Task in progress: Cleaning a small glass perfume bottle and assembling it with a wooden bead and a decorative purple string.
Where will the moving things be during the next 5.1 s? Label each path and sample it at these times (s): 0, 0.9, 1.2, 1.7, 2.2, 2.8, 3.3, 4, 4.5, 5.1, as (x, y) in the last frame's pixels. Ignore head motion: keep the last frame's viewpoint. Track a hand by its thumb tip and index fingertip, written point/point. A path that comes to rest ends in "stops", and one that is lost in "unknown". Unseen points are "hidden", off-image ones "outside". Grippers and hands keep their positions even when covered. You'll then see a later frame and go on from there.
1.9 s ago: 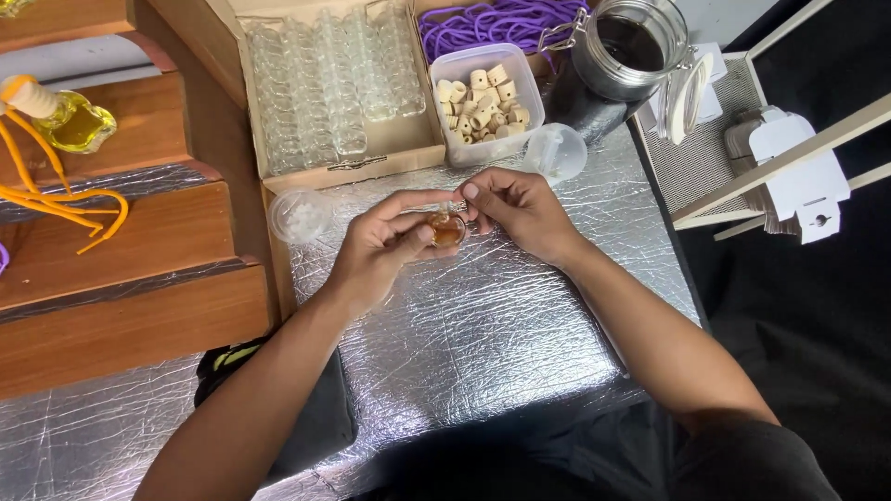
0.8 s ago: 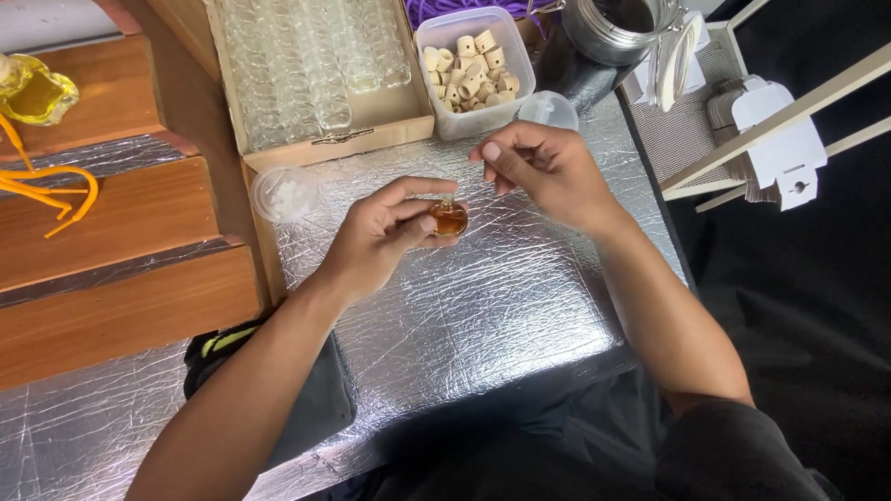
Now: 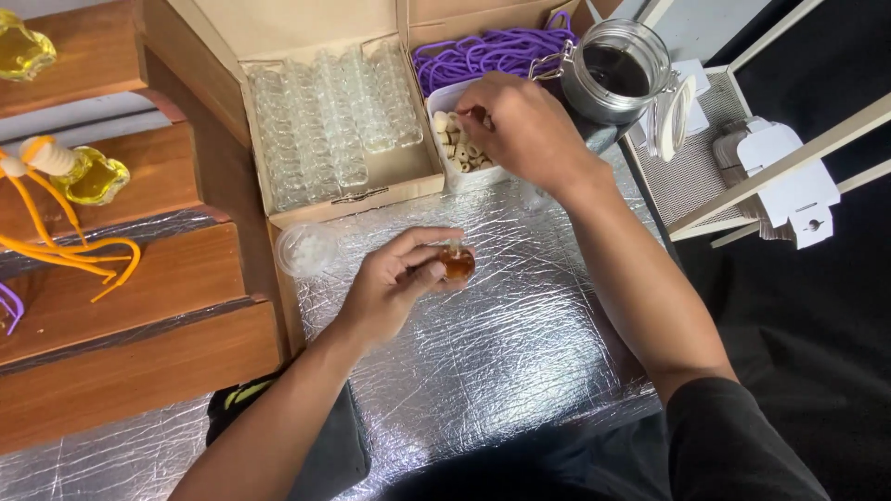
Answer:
small glass bottle of amber perfume: (455, 262) (437, 245) (422, 233) (431, 241) (417, 233) (438, 253) (437, 252) (430, 244) (424, 238) (422, 234)
ribbed wooden bead cap: hidden (446, 118) (471, 196) (457, 242) stops
purple string: hidden hidden hidden hidden hidden hidden hidden (474, 150) (444, 278) (458, 333)
left hand: (447, 271)/(461, 237) (426, 252)/(436, 215) (409, 235)/(416, 196) (420, 242)/(431, 206) (404, 239)/(414, 202) (430, 263)/(440, 226) (429, 260)/(437, 223) (417, 248)/(427, 209) (411, 242)/(418, 204) (408, 237)/(416, 199)
right hand: (463, 121)/(469, 125) (449, 124)/(451, 116) (475, 212)/(464, 198) (458, 263)/(453, 242) (487, 216)/(475, 211) (479, 27)/(484, 35) (514, 37)/(498, 34) (472, 172)/(465, 166) (455, 291)/(459, 292) (468, 272)/(476, 276)

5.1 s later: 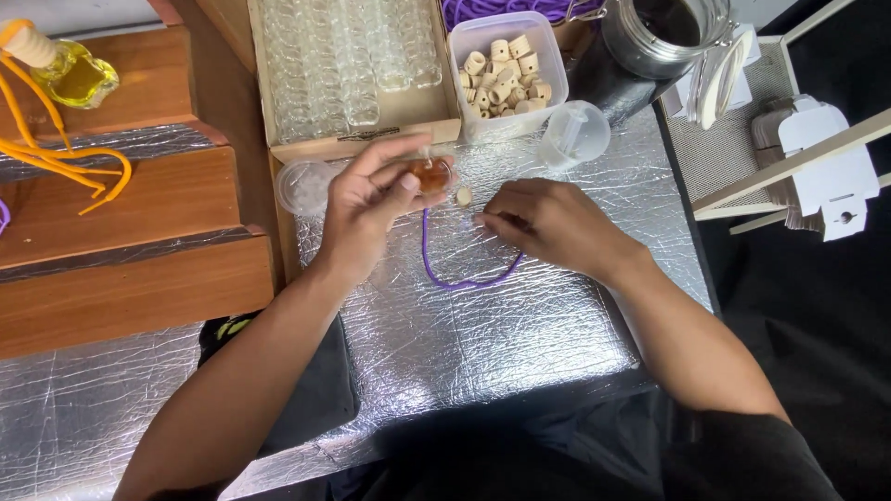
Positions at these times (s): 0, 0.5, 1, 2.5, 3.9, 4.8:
small glass bottle of amber perfume: (432, 174) (423, 174) (451, 196) (440, 184) (432, 181) (429, 172)
purple string: (459, 284) (459, 284) (460, 307) (470, 311) (470, 320) (473, 321)
left hand: (416, 175)/(428, 135) (413, 182)/(414, 141) (438, 195)/(451, 159) (428, 190)/(438, 147) (425, 187)/(430, 143) (420, 180)/(431, 156)
right hand: (476, 222)/(485, 227) (472, 225)/(478, 223) (454, 318)/(462, 313) (482, 199)/(483, 192) stops

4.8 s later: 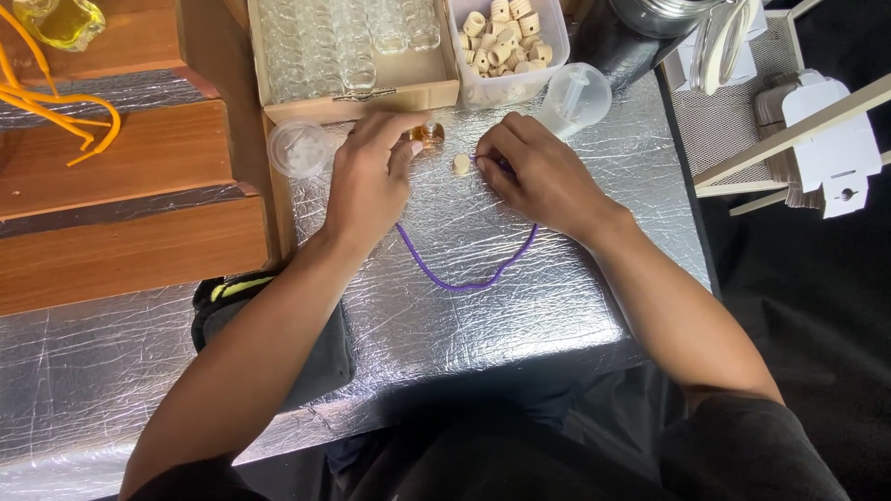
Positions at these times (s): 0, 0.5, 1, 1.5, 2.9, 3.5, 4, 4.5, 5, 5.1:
left hand: (417, 142)/(428, 116) (406, 144)/(419, 113) (452, 180)/(480, 160) (444, 172)/(457, 151) (441, 158)/(456, 151) (445, 162)/(458, 161) (460, 183)/(459, 145) (461, 183)/(459, 159) stops
right hand: (480, 162)/(481, 158) (482, 164)/(483, 159) (481, 165)/(486, 159) (485, 152)/(482, 148) (471, 166)/(468, 149) (466, 178)/(458, 164) (468, 176)/(462, 160) (464, 171)/(461, 149) (470, 168)/(462, 158) (470, 169)/(463, 162)

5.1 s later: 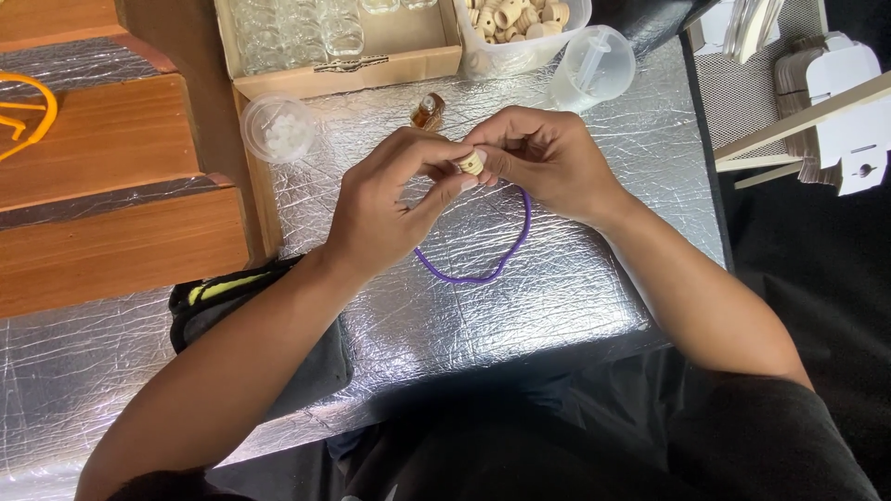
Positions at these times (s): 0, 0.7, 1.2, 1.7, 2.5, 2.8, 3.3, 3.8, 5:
ribbed wooden bead cap: (472, 163) (468, 159) (461, 141) (458, 156) (469, 154) (476, 143) (496, 121) (503, 116) (497, 126)
purple string: (477, 280) (478, 280) (475, 278) (477, 279) (480, 278) (481, 278) (497, 245) (502, 225) (502, 209)
left hand: (465, 174)/(468, 151) (461, 170)/(466, 140) (446, 154)/(447, 141) (442, 157)/(444, 151) (455, 159)/(458, 149) (450, 162)/(463, 141) (454, 193)/(473, 126) (454, 221)/(480, 119) (456, 194)/(470, 118)
right hand: (475, 156)/(466, 148) (479, 148)/(467, 144) (480, 150)/(477, 125) (455, 181)/(452, 135) (477, 165)/(469, 138) (480, 153)/(473, 126) (497, 129)/(494, 101) (503, 124)/(499, 97) (496, 136)/(494, 105)

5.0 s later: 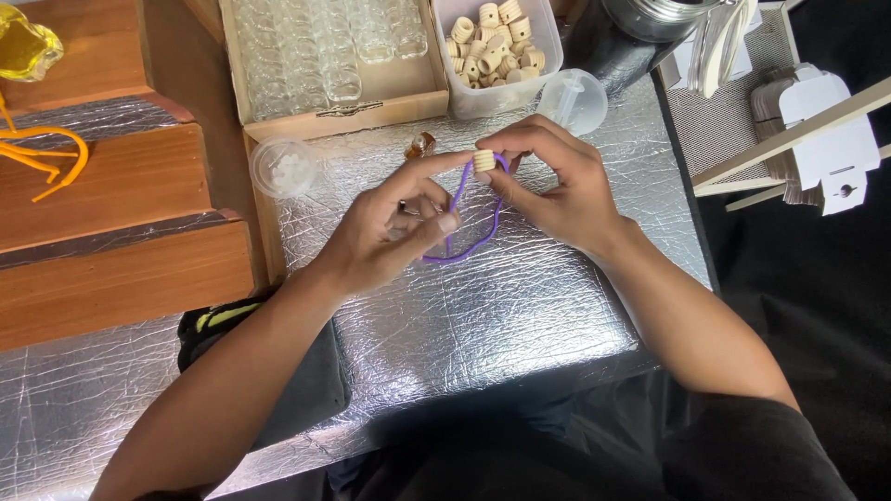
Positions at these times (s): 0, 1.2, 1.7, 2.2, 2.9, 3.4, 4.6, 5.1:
ribbed wooden bead cap: (483, 161) (364, 129) (410, 154) (454, 182) (465, 164) (467, 158) (477, 147) (467, 164)
purple string: (490, 235) (421, 232) (428, 233) (448, 247) (474, 231) (492, 222) (501, 202) (497, 200)
left hand: (447, 223)/(458, 155) (364, 133)/(364, 131) (405, 159)/(404, 157) (439, 187)/(448, 183) (442, 194)/(449, 164) (446, 204)/(453, 158) (456, 231)/(461, 148) (450, 206)/(453, 154)
right hand: (482, 170)/(479, 143) (450, 311)/(434, 302) (460, 197)/(453, 163) (458, 190)/(452, 167) (468, 173)/(460, 148) (469, 166)/(463, 142) (479, 156)/(473, 131) (472, 171)/(464, 145)

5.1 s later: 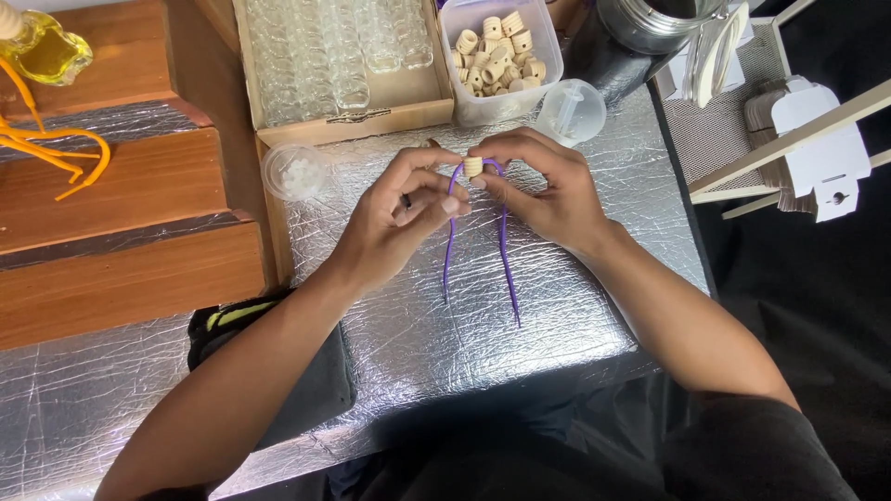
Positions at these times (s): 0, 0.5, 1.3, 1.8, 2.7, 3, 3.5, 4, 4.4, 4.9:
ribbed wooden bead cap: (472, 167) (453, 188) (434, 179) (423, 156) (459, 189) (460, 186) (464, 172) (466, 167) stops
purple string: (501, 202) (493, 211) (458, 239) (445, 237) (456, 241) (460, 241) (477, 224) (481, 221) (486, 217) (487, 214)
left hand: (456, 207)/(458, 158) (452, 200)/(452, 178) (430, 180)/(427, 168) (417, 156)/(416, 148) (453, 196)/(458, 183) (451, 191)/(450, 176) (446, 185)/(453, 165) (445, 188)/(454, 165) stops
right hand: (477, 175)/(470, 150) (486, 167)/(467, 142) (451, 224)/(447, 266) (443, 254)/(431, 283) (480, 183)/(468, 154) (460, 198)/(454, 169) (466, 186)/(463, 155) (467, 182)/(465, 152) (471, 177)/(470, 147) (471, 174)/(469, 145)

